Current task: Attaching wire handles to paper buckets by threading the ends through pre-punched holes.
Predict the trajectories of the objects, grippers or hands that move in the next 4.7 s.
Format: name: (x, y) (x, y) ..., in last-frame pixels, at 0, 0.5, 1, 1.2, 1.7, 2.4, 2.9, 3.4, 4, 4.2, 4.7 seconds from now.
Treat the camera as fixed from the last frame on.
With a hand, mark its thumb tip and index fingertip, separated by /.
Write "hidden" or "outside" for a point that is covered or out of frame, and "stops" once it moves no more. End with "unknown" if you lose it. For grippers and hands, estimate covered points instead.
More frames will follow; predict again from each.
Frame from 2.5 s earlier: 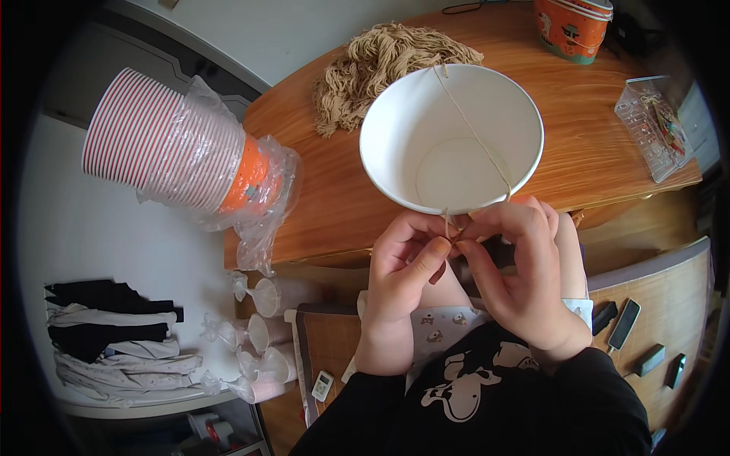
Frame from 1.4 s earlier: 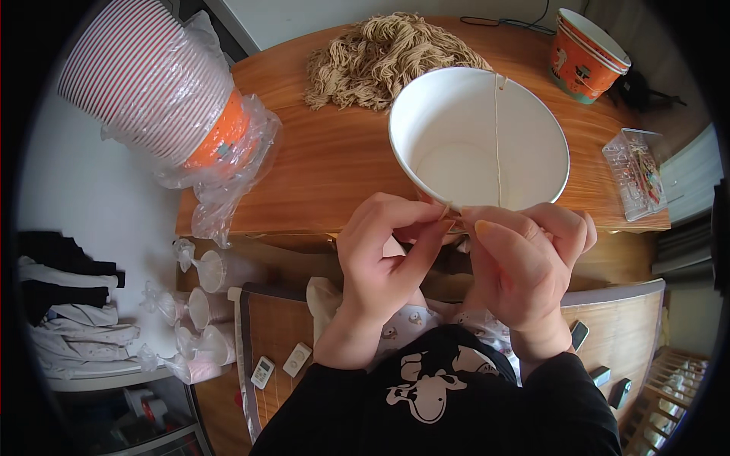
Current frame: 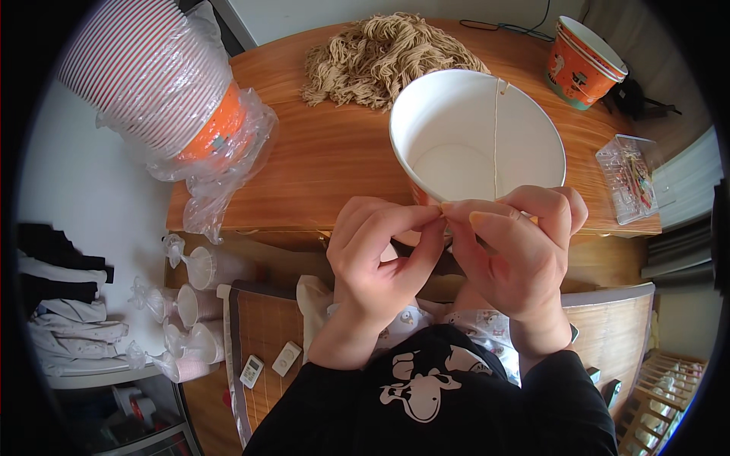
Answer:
tan twine handle: (495, 154) (496, 154) (496, 152) (492, 153) (492, 158) (496, 164) (493, 166) (500, 165) (500, 168) (503, 167) (498, 170)
left hand: (430, 220)/(428, 209) (434, 224)/(431, 212) (439, 228)/(437, 210) (437, 229)/(434, 215) (420, 219)/(421, 211) (447, 215)/(461, 205) (446, 216)/(456, 206) (470, 239)/(480, 242) (455, 218)/(468, 223) (457, 224)/(470, 229) (457, 234)/(464, 238)
right hand: (462, 232)/(466, 207) (465, 230)/(475, 208) (460, 232)/(469, 214) (460, 235)/(466, 214) (463, 226)/(472, 212) (472, 256)/(505, 252) (483, 251)/(514, 244) (482, 261)/(497, 254) (489, 270)/(508, 246) (481, 253)/(507, 222) (486, 253)/(509, 249)

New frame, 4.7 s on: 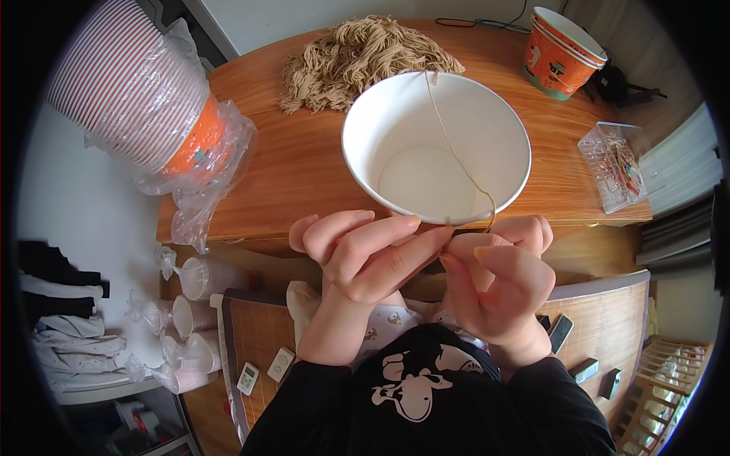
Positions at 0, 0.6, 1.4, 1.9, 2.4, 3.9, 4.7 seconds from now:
orange paper bucket with white inside: (437, 149) (437, 153) (443, 149) outside (573, 15) (560, 47) (560, 47)
orange paper bucket with white inside: hidden hidden hidden hidden hidden (139, 12) (457, 170)
tan twine handle: (461, 165) (466, 162) (454, 232) hidden hidden hidden hidden
left hand: (429, 233)/(434, 236) (434, 236)/(438, 243) (369, 214)/(378, 213) unknown
right hand: (458, 250)/(474, 245) (448, 262)/(478, 249) (498, 208)/(538, 142) (602, 37)/(609, 30) (586, 26)/(589, 21) (412, 73)/(414, 70) (499, 39)/(495, 42)

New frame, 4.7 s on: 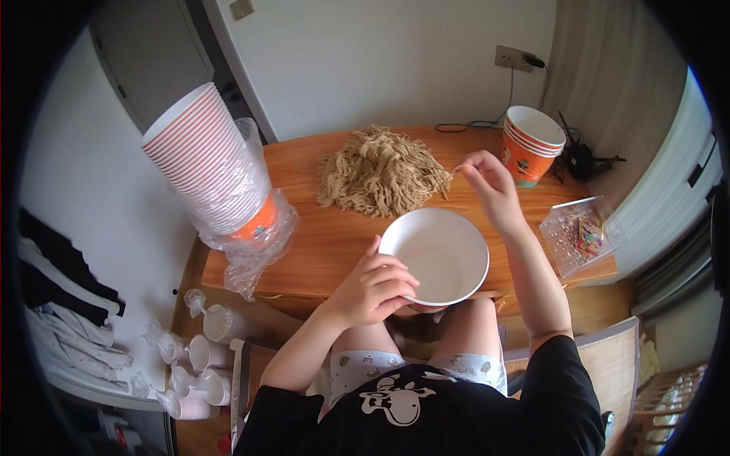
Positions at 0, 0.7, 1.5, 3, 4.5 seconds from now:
orange paper bucket with white inside: (433, 258) (489, 246) stops
tan twine handle: (453, 172) (483, 345) (458, 350) (467, 336) (473, 292)
left hand: (407, 298)/(408, 295) (473, 305)/(473, 284) (454, 345)/(459, 343) (462, 338)/(462, 340) (467, 292)/(462, 293)
right hand: (463, 167)/(462, 169) (499, 354)/(502, 350) (444, 362)/(449, 357) (467, 343)/(458, 329) (506, 279)/(504, 251)

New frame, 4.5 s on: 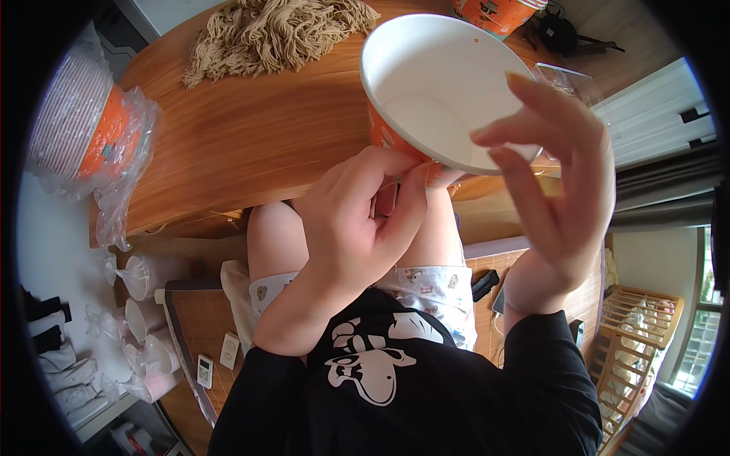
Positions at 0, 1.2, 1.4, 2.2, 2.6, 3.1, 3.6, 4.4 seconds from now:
tan twine handle: (429, 173) (414, 221) (417, 210) (427, 185) (429, 181) (430, 176) (436, 174) (388, 186)
left hand: (418, 173)/(408, 176) (426, 186)/(434, 193) (418, 184)/(424, 190) (420, 201)/(412, 186) (417, 200)/(416, 180) (408, 197)/(415, 181) (406, 192)/(422, 176) (402, 185)/(394, 172)
right hand: (503, 147)/(507, 83) (416, 241)/(442, 241) (409, 224)/(433, 208) (409, 231)/(432, 209) (427, 213)/(462, 200) (418, 222)/(449, 206) (419, 216)/(441, 203) (426, 179)/(451, 169)

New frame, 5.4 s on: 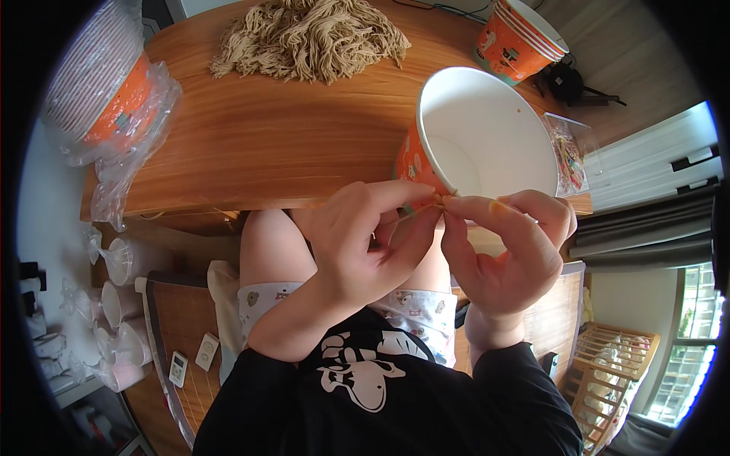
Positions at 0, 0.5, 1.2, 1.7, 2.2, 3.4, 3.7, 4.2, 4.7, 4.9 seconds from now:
orange paper bucket with white inside: (481, 142) (480, 140) (475, 136) (476, 136) (473, 137) (474, 141) (474, 140) (473, 140) (457, 149) (411, 163)
tan twine handle: (431, 206) (413, 216) (441, 202) (449, 220) (456, 225) (459, 250) (460, 240) (457, 230) (399, 253) (386, 234)
left hand: (422, 215)/(422, 197) (427, 219)/(425, 203) (422, 214)/(425, 197) (439, 203)/(455, 181) (441, 200)/(460, 183) (447, 221)/(466, 214) (447, 220)/(462, 211) (450, 216)/(454, 211) (409, 205)/(407, 193) (312, 175)/(306, 166)
right hand: (447, 215)/(465, 203) (447, 212)/(466, 201) (451, 209)/(476, 188) (451, 216)/(470, 205) (445, 249)/(518, 253) (443, 261)/(481, 260) (450, 248)/(501, 236) (440, 242)/(481, 247) (398, 297)/(403, 283) (499, 298)/(481, 302)

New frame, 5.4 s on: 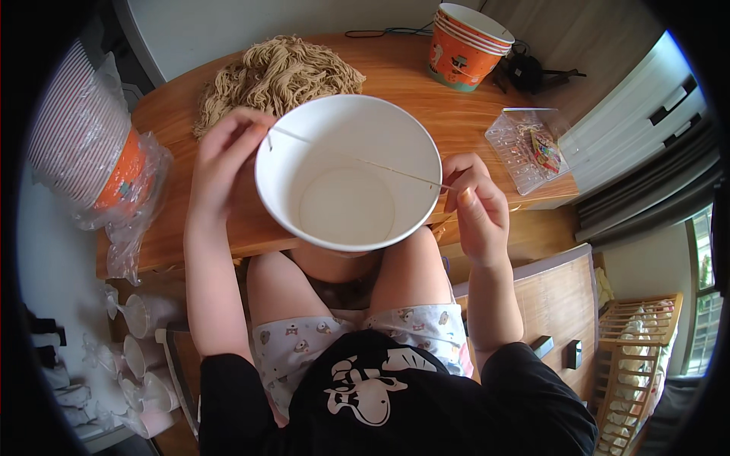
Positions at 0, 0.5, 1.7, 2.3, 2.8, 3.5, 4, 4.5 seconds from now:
orange paper bucket with white inside: (348, 173) (332, 164) (338, 171) (338, 171) (338, 171) (324, 169) (330, 169) (330, 169)
tan twine handle: (359, 161) (343, 202) (341, 228) (333, 201) (337, 197) (329, 166) (336, 196) (334, 202)
left hand: (258, 125)/(266, 123) (258, 48)/(278, 35) (273, 277)/(288, 306) (328, 312)/(336, 318) (339, 301)/(344, 297) (285, 255)/(292, 250) (309, 252)/(304, 254) (309, 248)/(304, 251)
right hand: (455, 194)/(447, 209) (329, 317)/(322, 318) (344, 331)/(339, 306) (336, 306)/(337, 277) (345, 304)/(343, 275) (318, 252)/(300, 232) (359, 241)/(347, 221) (334, 207)/(288, 191)

